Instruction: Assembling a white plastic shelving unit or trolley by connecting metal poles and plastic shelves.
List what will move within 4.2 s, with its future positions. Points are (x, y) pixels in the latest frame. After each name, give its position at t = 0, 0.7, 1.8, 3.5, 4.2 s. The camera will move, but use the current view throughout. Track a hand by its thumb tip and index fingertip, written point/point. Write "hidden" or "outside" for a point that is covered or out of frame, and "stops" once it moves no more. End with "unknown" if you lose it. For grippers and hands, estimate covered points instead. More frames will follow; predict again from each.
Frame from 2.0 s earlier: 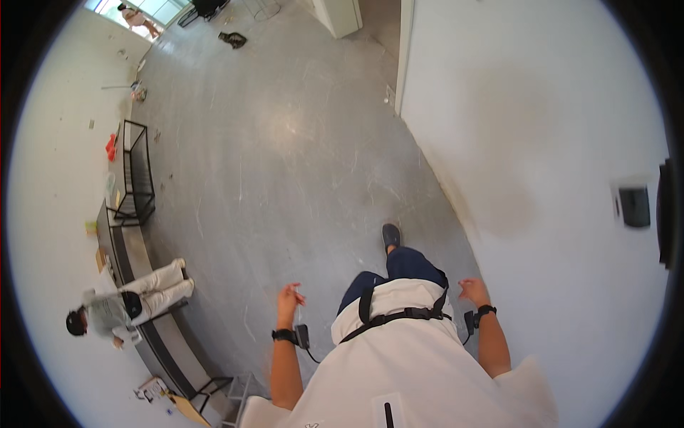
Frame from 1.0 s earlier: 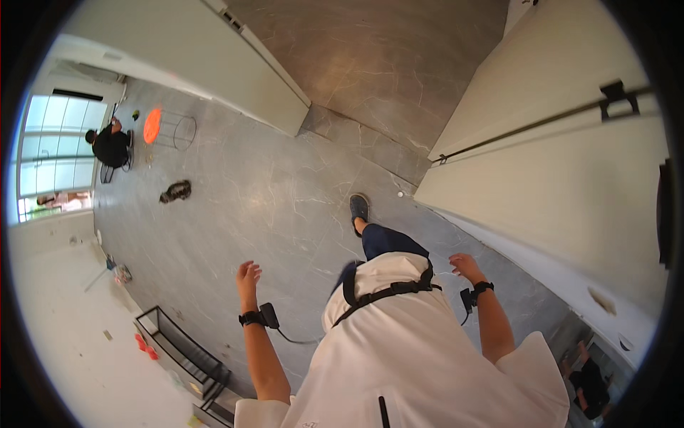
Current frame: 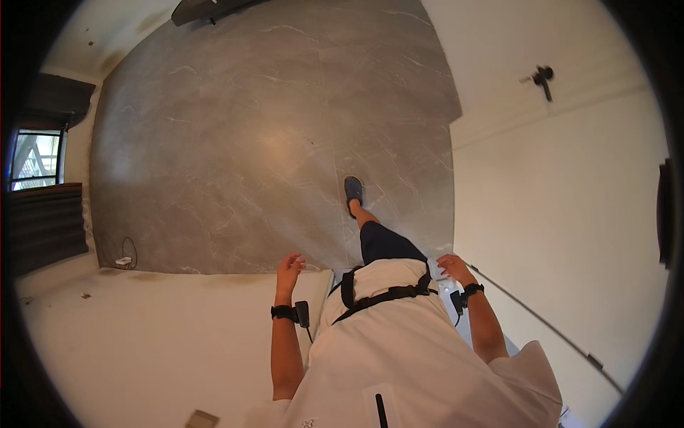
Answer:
white plastic shelf tray: hidden outside outside outside (244, 13)
left hand: (297, 261)/(299, 256) (210, 120)/(215, 122) (176, 1)/(178, 1) outside outside
right hand: (440, 262)/(436, 261) (320, 28)/(321, 30) outside outside (228, 3)/(229, 9)

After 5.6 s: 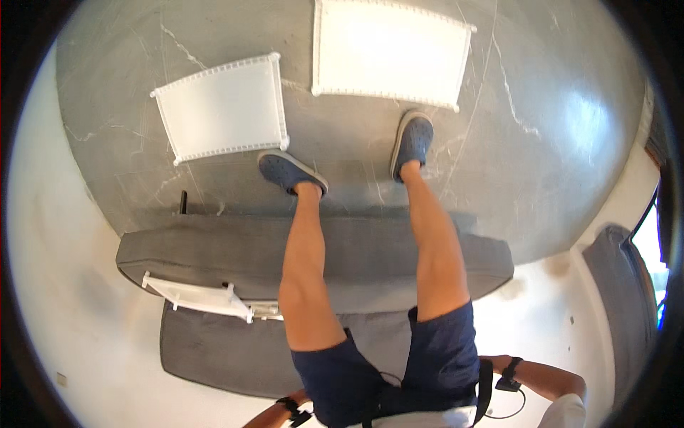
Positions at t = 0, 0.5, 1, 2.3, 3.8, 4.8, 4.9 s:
left hand: (287, 364)/(289, 360) (296, 375)/(297, 371) (304, 314)/(304, 311) (360, 208)/(363, 194) (364, 291)/(367, 282) (263, 285)/(255, 295) (258, 287)/(252, 295)
right hand: (386, 125)/(387, 120) (397, 160)/(398, 159) (436, 309)/(436, 305) (398, 98)/(403, 92) (388, 222)/(383, 212) (364, 222)/(360, 213) (354, 228)/(349, 220)

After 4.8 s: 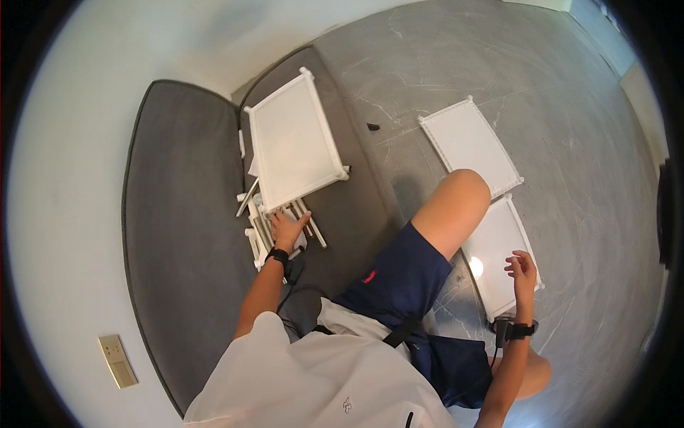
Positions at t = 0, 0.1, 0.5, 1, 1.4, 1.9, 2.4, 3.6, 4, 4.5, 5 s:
shiny metal pole: hidden hidden hidden (282, 254) (430, 195) (575, 268) (560, 275) (557, 273) stops
shiny metal pole: hidden hidden hidden hidden (410, 221) (550, 237) (557, 203) stops
shiny metal pole: hidden hidden hidden hidden (410, 195) (556, 229) (556, 187) (555, 180) (555, 182) (555, 183) (554, 190)
left hand: (309, 215)/(276, 210) (311, 207)/(276, 206) (298, 219)/(298, 221) (289, 269)/(286, 260) (414, 236)/(418, 219) (546, 248)/(549, 241) (566, 201)/(560, 198) (565, 194)/(559, 190) (565, 197)/(560, 193) (564, 198)/(559, 194) (561, 205)/(556, 204)
right hand: (515, 258)/(515, 253) (511, 253)/(510, 247) (507, 257)/(508, 250) (500, 265)/(502, 257) (521, 252)/(520, 240) (600, 271)/(592, 272) (565, 282)/(567, 284) (562, 280)/(563, 281) (562, 279)/(564, 281) (562, 277)/(565, 278) (564, 231)/(570, 224)

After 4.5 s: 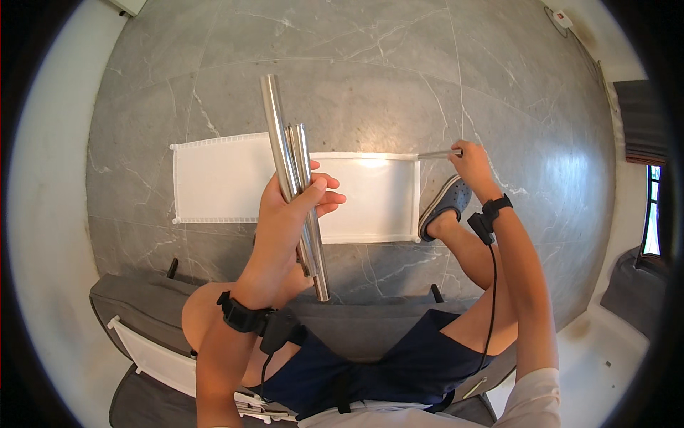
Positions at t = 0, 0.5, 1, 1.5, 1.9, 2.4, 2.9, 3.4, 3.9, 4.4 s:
shiny metal pole: (439, 155) (444, 161) (449, 167) stops
shiny metal pole: (311, 209) (307, 218) (296, 170) (266, 161) (273, 158) stops
shiny metal pole: (287, 177) (289, 193) (170, 199) (135, 218) (148, 208) (360, 202) (440, 244) (433, 244) (433, 246) (415, 256)
left hand: (322, 176)/(316, 165) (326, 203)/(327, 189) (207, 175)/(215, 163) (162, 191)/(174, 181) (180, 184)/(194, 177) (361, 231)/(351, 224) (379, 235)/(375, 214) (373, 232)/(370, 212) (375, 231)/(371, 211) (366, 239)/(361, 215)
right hand: (451, 157)/(455, 149) (385, 172)/(386, 138) (305, 148)/(320, 141) (273, 157)/(280, 147) (278, 158)/(286, 143) (399, 164)/(392, 156) (448, 247)/(452, 238) (444, 250)/(446, 242) (444, 250)/(447, 243) (432, 263)/(431, 254)

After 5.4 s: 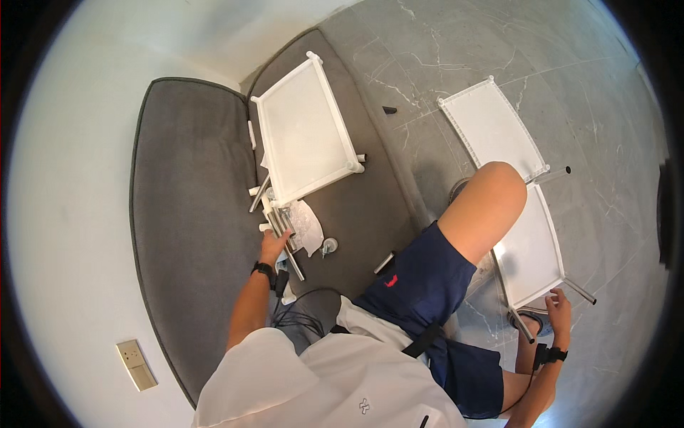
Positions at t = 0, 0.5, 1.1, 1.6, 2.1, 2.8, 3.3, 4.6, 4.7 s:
shiny metal pole: hidden hidden hidden hidden hidden (552, 236) (549, 160) (539, 241) (539, 240)
pair of shiny metal poles: (282, 238) (285, 233) (272, 232) (257, 173) (238, 163) (573, 239) (545, 171) (576, 226) (582, 230)
left hand: (288, 232)/(272, 232) (290, 229)/(278, 232) (278, 230)/(275, 229) (253, 182)/(248, 175) (248, 161)/(249, 165) (561, 247)/(556, 245) (568, 143)/(565, 146) (548, 245)/(546, 235) (547, 245)/(544, 235)
right hand: (547, 300)/(552, 292) (549, 297)/(551, 290) (547, 296)/(548, 290) (543, 292)/(544, 287) (557, 264)/(559, 257) (589, 255)/(583, 249) (545, 247)/(550, 245) (567, 226)/(568, 217) (571, 227)/(571, 219)

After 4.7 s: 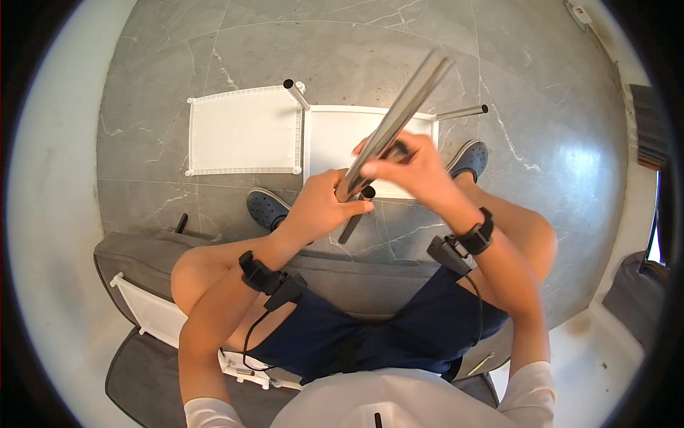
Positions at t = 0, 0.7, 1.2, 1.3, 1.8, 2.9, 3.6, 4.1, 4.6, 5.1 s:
shiny metal pole: (356, 216) (374, 181) (372, 178) (371, 181) (367, 183) (359, 187) (357, 192) (354, 187) (351, 196) (317, 164)
pair of shiny metal poles: (391, 128) (455, 95) (472, 96) (468, 97) (462, 95) (447, 94) (448, 95) (449, 88) (447, 89) (442, 66)
left hand: (371, 207)/(358, 197) (306, 183)/(299, 172) (292, 187)/(284, 180) (291, 189)/(283, 181) (293, 197)/(288, 187) (295, 205)/(290, 194) (299, 214)/(298, 204) (295, 206)/(293, 201) (298, 209)/(297, 206) (252, 151)/(247, 157)
right hand: (361, 177)/(355, 157) (495, 65)/(488, 73) (472, 78)/(475, 93) (467, 83)/(472, 94) (456, 89)/(465, 92) (432, 104)/(446, 96) (431, 110)/(443, 100) (432, 107)/(445, 94) (427, 112)/(437, 102) (416, 96)/(430, 91)

